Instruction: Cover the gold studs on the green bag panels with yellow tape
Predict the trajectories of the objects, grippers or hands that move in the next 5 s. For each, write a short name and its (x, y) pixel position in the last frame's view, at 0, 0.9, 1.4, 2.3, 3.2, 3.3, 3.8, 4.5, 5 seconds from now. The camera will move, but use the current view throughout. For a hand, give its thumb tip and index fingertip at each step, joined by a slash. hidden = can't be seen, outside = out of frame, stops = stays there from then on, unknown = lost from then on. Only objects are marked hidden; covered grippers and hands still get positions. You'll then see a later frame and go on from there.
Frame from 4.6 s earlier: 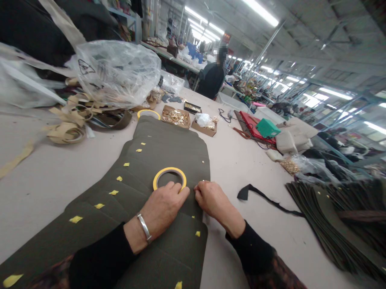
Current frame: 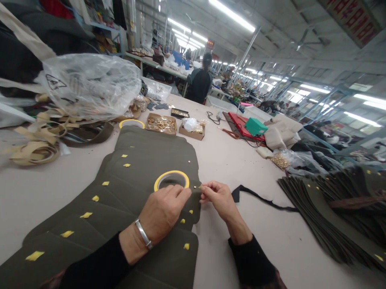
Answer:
thin yellow tape roll: (172, 184) (168, 188) (167, 184) (170, 188) (165, 182) (165, 182) (165, 183) (164, 183) (156, 174)
left hand: (184, 199)/(186, 202) (179, 203)/(180, 206) (178, 197)/(181, 200) (183, 199)/(187, 197) (174, 197)/(177, 200) (174, 197)/(177, 201) (176, 198)/(177, 201) (175, 197)/(177, 200) (169, 183)/(170, 186)
right hand: (199, 188)/(199, 191) (200, 187)/(197, 185) (197, 188)/(193, 192) (193, 199)/(186, 203) (196, 179)/(195, 183) (196, 179)/(193, 183) (195, 178)/(194, 183) (196, 181)/(191, 183) (197, 186)/(193, 190)

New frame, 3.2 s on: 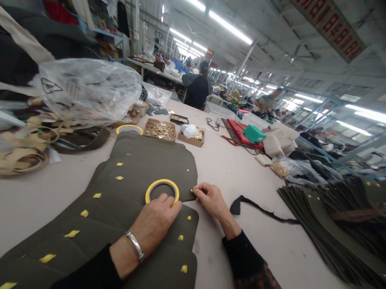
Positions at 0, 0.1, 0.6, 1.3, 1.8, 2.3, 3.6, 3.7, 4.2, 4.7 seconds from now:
thin yellow tape roll: (162, 193) (162, 194) (162, 195) (161, 194) (153, 185) (166, 195) (163, 194) stops
left hand: (171, 210)/(175, 214) (172, 210)/(175, 215) (173, 211)/(175, 215) (172, 210)/(174, 214) (167, 195)/(167, 198) (178, 207)/(189, 189) (174, 210)/(176, 214) stops
right hand: (195, 190)/(194, 194) (195, 190)/(192, 194) (194, 189)/(193, 193) (195, 192)/(190, 194) (196, 197)/(191, 202) (191, 206)/(184, 203) (194, 192)/(194, 197) (194, 191)/(194, 197) (192, 190)/(190, 193) (192, 193)/(188, 194)

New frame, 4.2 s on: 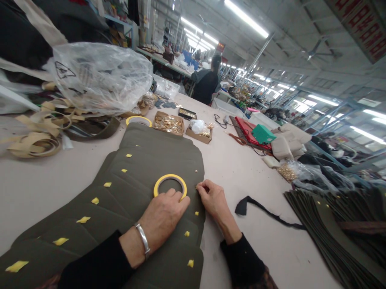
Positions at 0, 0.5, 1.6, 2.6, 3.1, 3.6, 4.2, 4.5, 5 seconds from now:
thin yellow tape roll: (170, 189) (169, 188) (178, 192) (169, 189) (168, 190) (166, 190) (172, 186) (174, 188) (171, 190)
left hand: (180, 205)/(182, 209) (180, 203)/(181, 207) (188, 203)/(195, 191) (179, 207)/(180, 211) (179, 205)/(180, 208) (180, 204)/(180, 208) (183, 198)/(195, 183) (184, 199)/(188, 199) (184, 199)/(184, 205)
right hand: (199, 186)/(197, 189) (199, 189)/(195, 190) (198, 204)/(192, 206) (197, 199)/(194, 203) (201, 195)/(198, 188) (197, 196)/(193, 201) (194, 201)/(188, 198) (196, 201)/(190, 203) (198, 200)/(192, 201)

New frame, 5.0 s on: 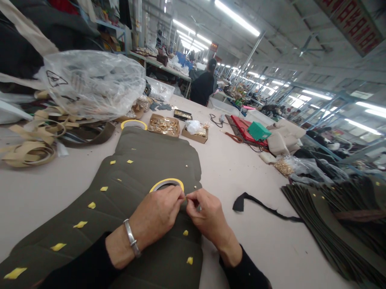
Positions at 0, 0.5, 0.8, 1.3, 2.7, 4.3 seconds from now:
thin yellow tape roll: (167, 190) (169, 189) (169, 190) (174, 188) (164, 188) outside
large stack of green bag panels: (116, 219) (116, 219) (116, 219) (116, 219) (116, 219) outside
right hand: (194, 199)/(189, 200) (193, 201)/(187, 195) (194, 200)/(189, 204) (199, 189)/(198, 195) (196, 188)/(192, 191) (158, 187)/(163, 181)

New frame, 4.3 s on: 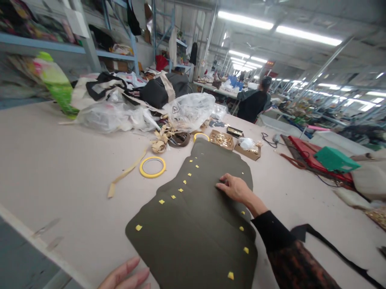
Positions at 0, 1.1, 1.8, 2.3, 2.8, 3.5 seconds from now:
large stack of green bag panels: (196, 225) (199, 230) (212, 241) (216, 241) (220, 241) (219, 247)
right hand: (219, 184)/(221, 181) (225, 243)/(214, 223) (224, 249)/(212, 222) (294, 250)/(286, 220) (308, 256)/(300, 257) (281, 287)/(265, 283)

